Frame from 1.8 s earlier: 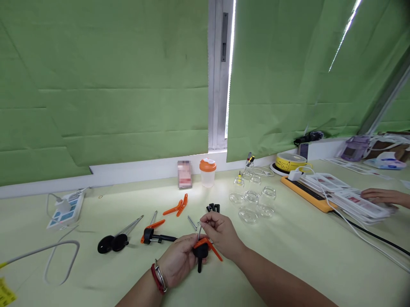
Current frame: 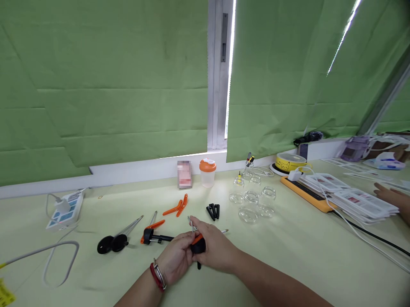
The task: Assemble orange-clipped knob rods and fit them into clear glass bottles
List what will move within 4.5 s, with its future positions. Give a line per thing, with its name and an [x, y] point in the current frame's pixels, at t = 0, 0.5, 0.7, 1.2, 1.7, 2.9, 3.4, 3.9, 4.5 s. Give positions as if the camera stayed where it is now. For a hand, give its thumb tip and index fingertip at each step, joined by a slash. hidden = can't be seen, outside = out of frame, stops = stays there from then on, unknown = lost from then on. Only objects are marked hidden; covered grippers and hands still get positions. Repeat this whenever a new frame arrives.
short metal pin: [193, 229] [194, 229] [194, 230] [194, 232] [193, 235] [196, 255] [196, 260] hidden hidden
left hand: [199, 234]/[203, 233] [200, 234]/[204, 235] [200, 236]/[203, 234] [198, 234]/[204, 234] [197, 233]/[202, 235] [199, 238]/[203, 235] [196, 244]/[203, 231] [205, 252]/[209, 238] [205, 259]/[208, 237]
right hand: [196, 260]/[190, 217] [196, 261]/[190, 219] [197, 258]/[190, 220] [197, 256]/[189, 225] [197, 260]/[189, 229] [198, 269]/[189, 233] [200, 258]/[188, 242] [197, 255]/[186, 250] [198, 261]/[187, 259]

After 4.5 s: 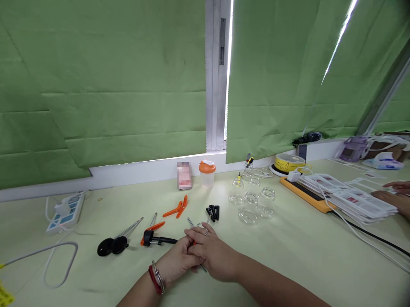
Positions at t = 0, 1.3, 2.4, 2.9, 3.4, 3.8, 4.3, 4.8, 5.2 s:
black knob rod with orange clip: [195, 252] [181, 228] [181, 228] [183, 230] [182, 232] [182, 232] [183, 233] [184, 229] [188, 223]
short metal pin: hidden [187, 237] [187, 237] [190, 239] [191, 239] [191, 239] [191, 238] [191, 237] [194, 233]
black tapered plastic sleeve: [217, 212] [219, 209] [203, 235] [203, 236] [203, 237] [203, 237] [204, 239] [203, 240] [200, 240]
left hand: [205, 260]/[208, 238] [187, 225]/[186, 225] [188, 226]/[186, 225] [192, 238]/[189, 227] [196, 239]/[191, 228] [196, 237]/[191, 227] [195, 238]/[191, 228] [192, 233]/[182, 217] [198, 243]/[188, 214]
right hand: [198, 262]/[187, 260] [221, 215]/[217, 211] [207, 237]/[198, 233] [206, 239]/[197, 236] [204, 240]/[196, 237] [205, 240]/[196, 238] [204, 241]/[197, 241] [202, 243]/[193, 239] [198, 243]/[193, 236]

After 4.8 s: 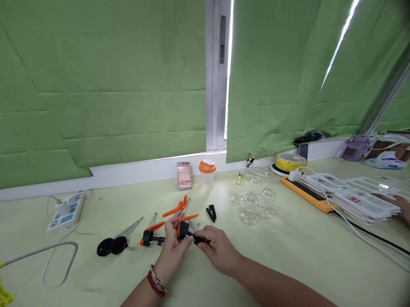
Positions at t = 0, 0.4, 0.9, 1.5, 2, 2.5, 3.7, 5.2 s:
black knob rod with orange clip: [184, 229] [188, 224] [190, 224] [191, 228] [191, 233] [192, 235] [191, 246] [191, 247]
black tapered plastic sleeve: [202, 240] [200, 241] [203, 256] [203, 257] [203, 258] [202, 259] [199, 258] [198, 259]
left hand: [192, 234]/[182, 217] [198, 243]/[188, 214] [208, 269]/[185, 212] [212, 273]/[191, 216] [208, 268]/[196, 218] [207, 270]/[197, 219] [204, 267]/[195, 223] [206, 272]/[197, 226]
right hand: [202, 244]/[192, 239] [198, 244]/[192, 236] [197, 246]/[197, 245] [197, 245]/[198, 246] [196, 245]/[196, 247] [197, 247]/[194, 248] [206, 233]/[202, 232] [200, 254]/[196, 259]

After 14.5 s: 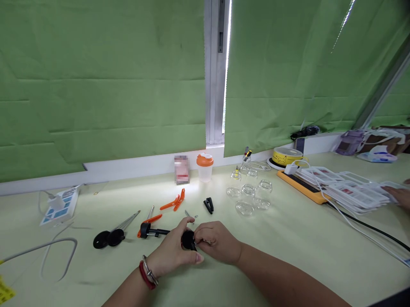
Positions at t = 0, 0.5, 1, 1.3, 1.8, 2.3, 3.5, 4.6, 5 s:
black knob rod with orange clip: [188, 240] [188, 239] [188, 238] [188, 239] [188, 237] [187, 228] [184, 225] [178, 224] [167, 223]
short metal pin: hidden hidden hidden hidden hidden [194, 234] [188, 229] [186, 227] [175, 230]
black tapered plastic sleeve: [194, 248] [194, 247] [194, 248] [194, 248] [194, 248] [196, 246] [196, 247] [203, 230] [190, 230]
left hand: [199, 260]/[197, 221] [198, 257]/[198, 222] [201, 260]/[196, 219] [200, 260]/[196, 219] [200, 260]/[196, 220] [204, 259]/[189, 212] [202, 255]/[192, 212] [188, 226]/[178, 204] [173, 215]/[171, 205]
right hand: [200, 241]/[198, 247] [199, 242]/[196, 247] [200, 243]/[198, 246] [197, 243]/[197, 249] [196, 244]/[193, 246] [198, 238]/[196, 237] [195, 235]/[194, 238] [197, 234]/[198, 235] [196, 240]/[191, 231]

